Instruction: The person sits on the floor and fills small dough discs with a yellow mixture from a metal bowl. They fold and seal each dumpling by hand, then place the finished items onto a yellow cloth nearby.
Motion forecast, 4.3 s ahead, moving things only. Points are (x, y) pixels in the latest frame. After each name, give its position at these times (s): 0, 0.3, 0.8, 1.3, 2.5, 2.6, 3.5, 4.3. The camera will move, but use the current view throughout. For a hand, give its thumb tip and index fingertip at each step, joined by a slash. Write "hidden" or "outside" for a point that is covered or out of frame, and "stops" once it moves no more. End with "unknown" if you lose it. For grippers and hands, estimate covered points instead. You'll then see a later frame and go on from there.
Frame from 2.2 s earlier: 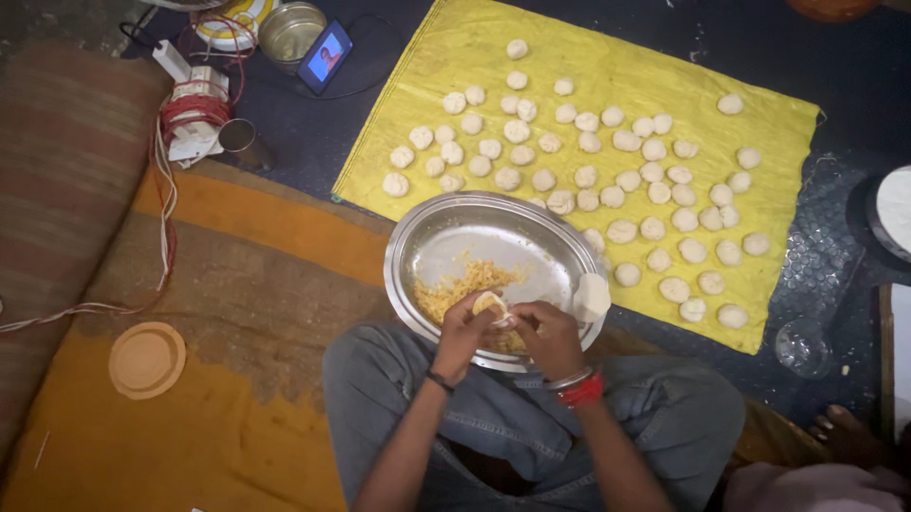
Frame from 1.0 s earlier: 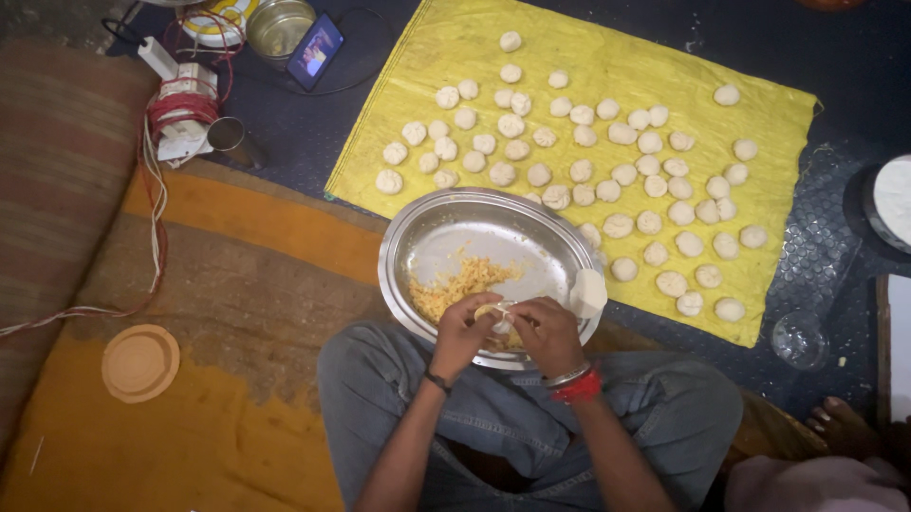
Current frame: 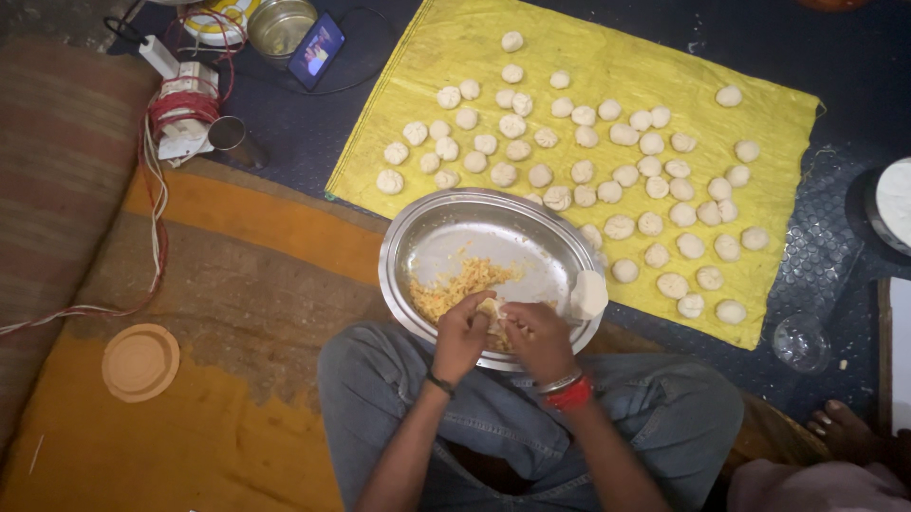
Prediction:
filled dough dumpling: (491, 310) (490, 307) (493, 315) (490, 312) (500, 303) (500, 303) (503, 323) (509, 308)
left hand: (483, 314)/(493, 295) (482, 311)/(485, 299) (490, 312)/(497, 306) (486, 310)/(491, 305) (492, 318)/(494, 286) (493, 319)/(493, 287) (498, 336)/(509, 305) (508, 337)/(506, 291)
right hand: (503, 321)/(506, 307) (498, 323)/(506, 302) (504, 319)/(507, 308) (500, 322)/(510, 293) (510, 308)/(511, 297) (510, 307)/(511, 296) (507, 312)/(515, 298) (520, 306)/(524, 298)

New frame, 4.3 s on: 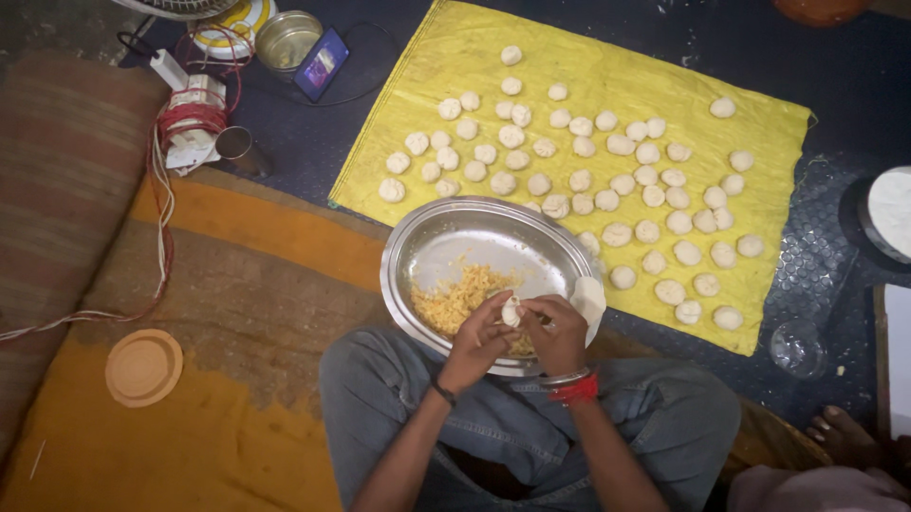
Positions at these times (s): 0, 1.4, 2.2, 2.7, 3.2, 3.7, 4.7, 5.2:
filled dough dumpling: (511, 311) (508, 324) (510, 319) (504, 317) (499, 313) (501, 312) (496, 312) (492, 312)
left hand: (510, 341)/(508, 295) (505, 336)/(514, 310) (498, 336)/(506, 305) (485, 303)/(511, 303) (489, 309)/(502, 295) (485, 306)/(503, 294) (481, 304)/(500, 296) (478, 303)/(497, 293)
right hand: (522, 309)/(525, 302) (516, 320)/(515, 310) (523, 320)/(522, 317) (521, 324)/(513, 315) (508, 318)/(511, 308) (505, 318)/(510, 314) (500, 319)/(506, 318) (506, 326)/(506, 311)

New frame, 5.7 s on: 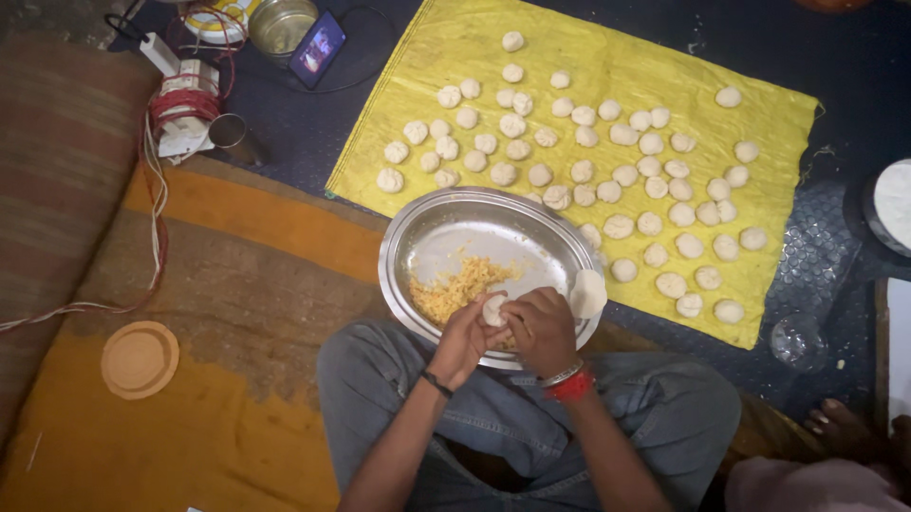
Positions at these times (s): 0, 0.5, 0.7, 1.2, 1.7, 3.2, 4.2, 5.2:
filled dough dumpling: (494, 309) (495, 304) (498, 303) (499, 304) (497, 311) (576, 244) (558, 154) (558, 154)
flat dough disc: (588, 293) (588, 293) (588, 293) (588, 293) (588, 293) (588, 293) (588, 293) (568, 287)
left hand: (478, 297)/(503, 294) (476, 296)/(498, 286) (481, 301)/(498, 286) (478, 299)/(499, 286) (473, 293)/(499, 290) (494, 304)/(507, 298) (517, 324)/(520, 315) (498, 320)/(497, 312)
right hand: (504, 316)/(508, 311) (505, 315)/(511, 307) (501, 316)/(511, 310) (505, 313)/(510, 309) (516, 318)/(521, 289) (560, 253)/(576, 230) (569, 191)/(585, 176) (575, 282)/(586, 287)

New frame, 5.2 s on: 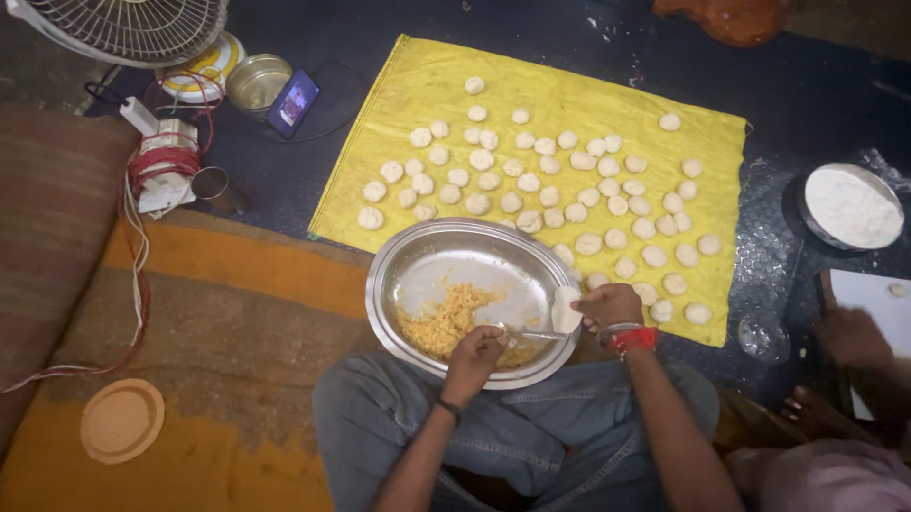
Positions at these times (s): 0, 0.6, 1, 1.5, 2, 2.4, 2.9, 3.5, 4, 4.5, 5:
flat dough disc: (567, 309) (514, 334) (470, 331) (465, 326) (460, 325) (466, 330) (475, 325) (463, 320) (451, 321) (479, 333) (477, 326)
metal spoon: (530, 334) (530, 334) (525, 347) (523, 347) (518, 349) (527, 334) (493, 318) (529, 330) (516, 350) (512, 325) (502, 315)
left hand: (503, 342)/(501, 335) (475, 318)/(510, 320) (460, 326)/(467, 316) (454, 321)/(456, 305) (448, 321)/(456, 313) (442, 324)/(457, 313) (439, 315)/(466, 301) (430, 317)/(447, 301) (422, 323)/(438, 305) (451, 320)/(471, 309) (447, 317)/(470, 305)
right hand: (573, 303)/(583, 309) (488, 377)/(483, 362) (539, 353)/(543, 344) (535, 348)/(533, 347) (530, 350)/(524, 348) (543, 332)/(538, 330) (521, 342)/(508, 324) (549, 337)/(542, 329) (527, 349)/(522, 348) (530, 333)/(525, 323) (528, 339)/(517, 323)

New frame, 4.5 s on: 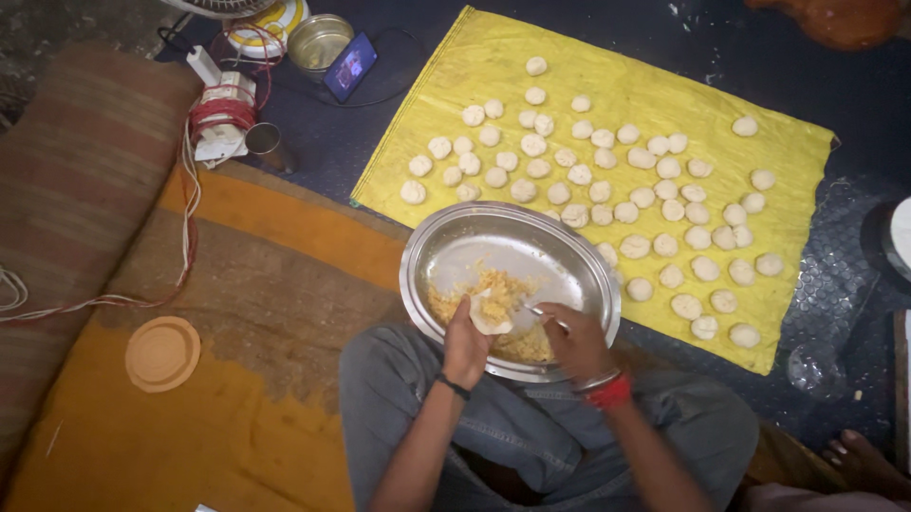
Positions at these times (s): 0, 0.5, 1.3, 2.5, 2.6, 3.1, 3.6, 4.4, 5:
flat dough disc: (491, 313) (490, 306) (473, 301) (486, 304) (494, 307) (509, 325) (506, 323) (519, 331) (518, 331)
metal spoon: (527, 307) (517, 296) (519, 327) (546, 326) (546, 322) (547, 299) stops
left hand: (464, 297)/(486, 288) (460, 293)/(485, 284) (443, 296)/(462, 284) (455, 292)/(480, 281) (462, 295)/(486, 286) (500, 309)/(514, 310) (517, 325)/(516, 314) (515, 329)/(520, 320) (512, 329)/(521, 320)
right hand: (545, 317)/(540, 306) (542, 323)/(532, 306) (538, 329)/(532, 324) (562, 327)/(559, 316) (554, 328)/(555, 311) (537, 334)/(536, 315) stops

